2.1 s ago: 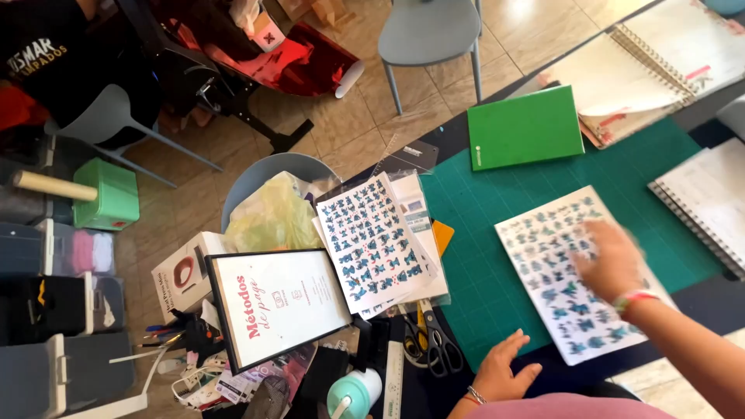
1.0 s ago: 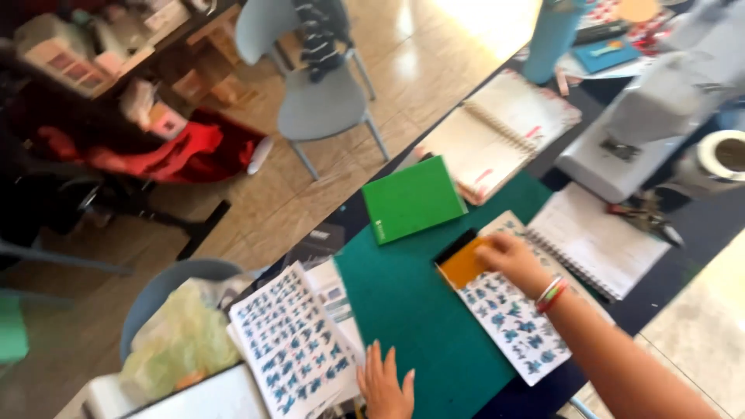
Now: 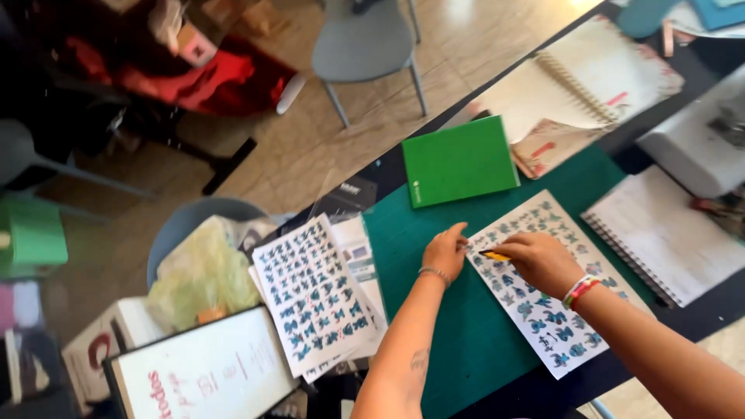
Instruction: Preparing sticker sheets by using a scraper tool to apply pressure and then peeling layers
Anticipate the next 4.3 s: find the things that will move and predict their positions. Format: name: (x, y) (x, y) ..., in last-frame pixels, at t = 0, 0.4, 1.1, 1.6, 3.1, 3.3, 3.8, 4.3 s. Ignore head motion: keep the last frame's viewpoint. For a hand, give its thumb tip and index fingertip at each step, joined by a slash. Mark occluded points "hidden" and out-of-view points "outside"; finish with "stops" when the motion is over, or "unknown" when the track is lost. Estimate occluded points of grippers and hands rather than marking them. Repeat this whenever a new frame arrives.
blue Stitch sticker sheet: (554, 283) (550, 280) (550, 269) (552, 271) (512, 281) (496, 287) stops
yellow scraper with black edge: (496, 255) (470, 256) (528, 326) (568, 377) (554, 296) (484, 238) (504, 279) (571, 398)
left hand: (465, 252)/(466, 225) (465, 246)/(471, 231) (466, 244)/(470, 232) (467, 244)/(471, 246) (478, 297)/(467, 231) (462, 301)/(452, 236) (475, 308)/(456, 240) (475, 307)/(456, 236)
right hand: (506, 255)/(493, 250) (479, 253)/(473, 253) (542, 319)/(536, 323) (582, 380)/(561, 381) (555, 300)/(546, 287) (495, 241)/(489, 237) (516, 276)/(512, 277) (581, 389)/(577, 397)

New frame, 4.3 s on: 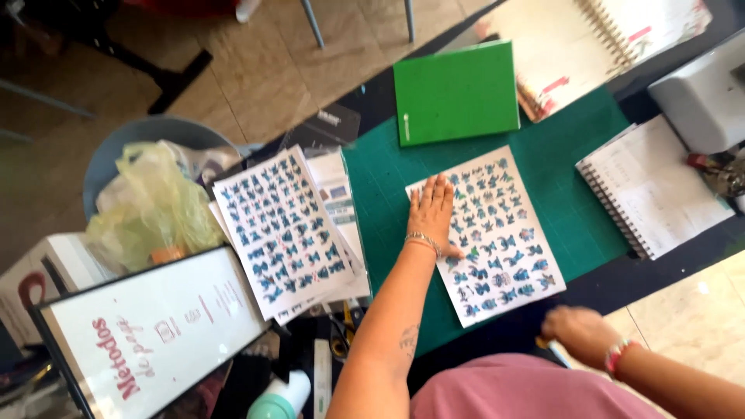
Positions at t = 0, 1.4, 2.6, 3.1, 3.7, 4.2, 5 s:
blue Stitch sticker sheet: (485, 235) (484, 234) (483, 237) (477, 225) stops
yellow scraper with black edge: (542, 342) (544, 316) (571, 336) (468, 189) (527, 281) (539, 273) (550, 296)
left hand: (462, 257)/(450, 184) (462, 260)/(461, 185) (458, 263)/(469, 181) (446, 202)/(464, 176) (446, 252)/(456, 175) (446, 253)/(457, 177) (439, 237)/(459, 175)
right hand: (553, 334)/(547, 341) (537, 317)/(547, 317) (585, 335)/(574, 336) (478, 187)/(472, 187) (535, 276)/(528, 274) (551, 277)/(548, 275) (562, 296)/(558, 295)

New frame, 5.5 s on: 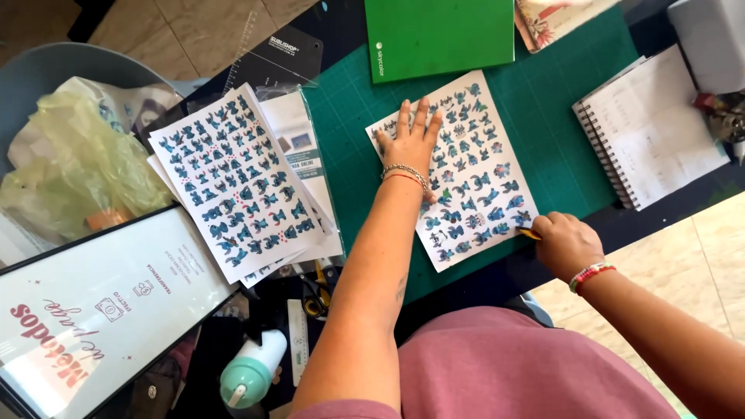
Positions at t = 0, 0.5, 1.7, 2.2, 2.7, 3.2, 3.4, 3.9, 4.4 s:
yellow scraper with black edge: (529, 233) (505, 213) (484, 264) (488, 181) (458, 228) (444, 261) (464, 228) (454, 212) (432, 252)
left hand: (416, 177)/(442, 115) (411, 175)/(441, 116) (427, 202)/(438, 112) (430, 202)/(439, 110) (432, 202)/(441, 111) (429, 200)/(441, 111) (430, 201)/(440, 111) (430, 200)/(440, 111) (421, 181)/(441, 109)
right hand: (541, 239)/(541, 233) (512, 222)/(519, 215) (488, 272)/(495, 267) (482, 192)/(503, 177) (462, 232)/(478, 222) (443, 266)/(456, 256) (463, 230)/(478, 229) (450, 220)/(472, 213) (427, 255)/(445, 255)

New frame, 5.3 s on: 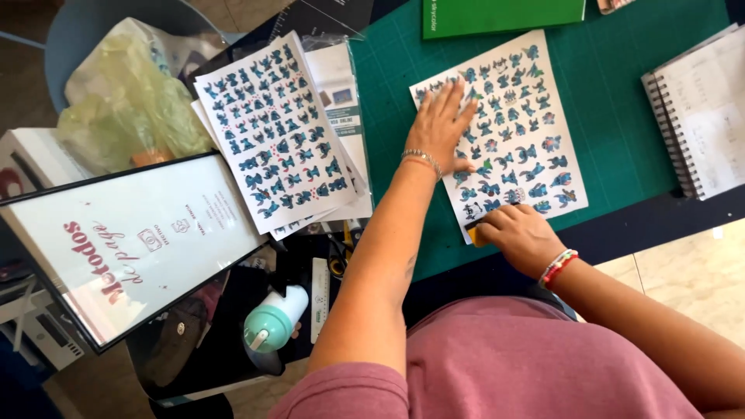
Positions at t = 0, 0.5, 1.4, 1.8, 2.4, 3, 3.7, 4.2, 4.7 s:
yellow scraper with black edge: (477, 233) (478, 231) (430, 120) (418, 86) (500, 212) (482, 148) (465, 61) (521, 211) (510, 142)
left hand: (474, 168)/(477, 99) (484, 274)/(493, 248) (487, 277)/(489, 236) stops
right hand: (492, 237)/(482, 233) (491, 227)/(491, 229) (447, 119)/(444, 117) (432, 90)/(432, 80) (512, 207)/(505, 203) (494, 153)/(499, 149) (470, 55)/(481, 57) (532, 206)/(524, 202) (519, 140)/(523, 143)

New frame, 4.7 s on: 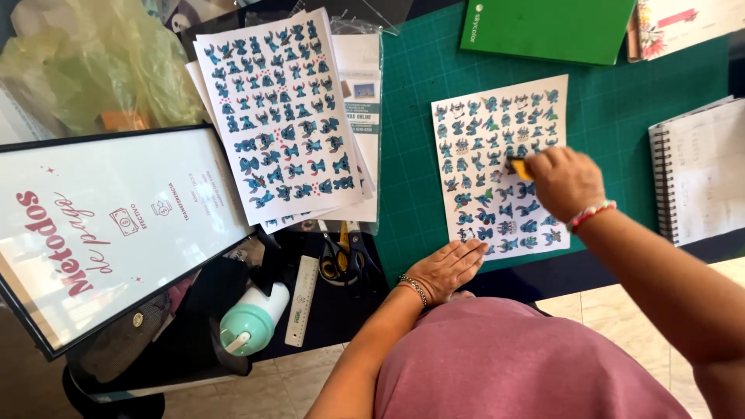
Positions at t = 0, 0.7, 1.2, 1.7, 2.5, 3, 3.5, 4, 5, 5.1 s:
blue Stitch sticker sheet: (504, 169) (501, 170) (499, 166) (498, 167) (500, 168) (560, 165) stops
yellow scraper with black edge: (520, 168) (539, 84) (540, 203) (556, 84) (560, 195) (621, 180) hidden hidden (620, 184) (620, 184)
Stitch sticker sheet with red hearts: (278, 118) (278, 118) (278, 118) (278, 118) (278, 118) (278, 118) (278, 118) (279, 122) (489, 161) (469, 153)
left hand: (479, 295)/(487, 258) (475, 295)/(484, 255) (473, 294)/(487, 257) (474, 293)/(486, 257) (478, 296)/(494, 257) (441, 285)/(457, 261) (355, 204)/(331, 173) (346, 193)/(346, 177) (484, 223)/(488, 218) (456, 221)/(457, 222)
right hand: (529, 167)/(533, 171) (546, 80)/(546, 78) (552, 204)/(550, 200) (573, 81)/(572, 86) (549, 191)/(562, 192) (618, 182)/(629, 181) unknown

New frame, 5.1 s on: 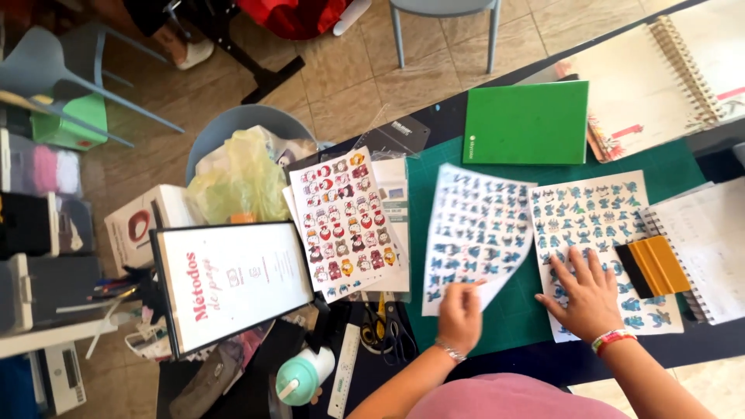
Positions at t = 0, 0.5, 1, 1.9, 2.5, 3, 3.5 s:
Stitch sticker sheet with red hearts: (480, 236) (485, 272) (487, 258) (479, 264) stops
clear plastic packet of laminating sheets: (395, 212) (395, 212) (395, 212) (393, 200) (409, 160) (460, 155) (474, 169)
left hand: (473, 290)/(475, 292) (513, 339)/(519, 330) (489, 343)/(485, 299) (431, 259)/(419, 245) (393, 239)/(383, 213) (411, 175)/(394, 158) (428, 207)/(429, 202)
right hand: (539, 299)/(551, 256) (553, 262)/(556, 248) (540, 278)/(531, 244) (403, 185)/(411, 172) (448, 147)/(444, 148) (518, 139)/(513, 141) (522, 135)/(520, 132)

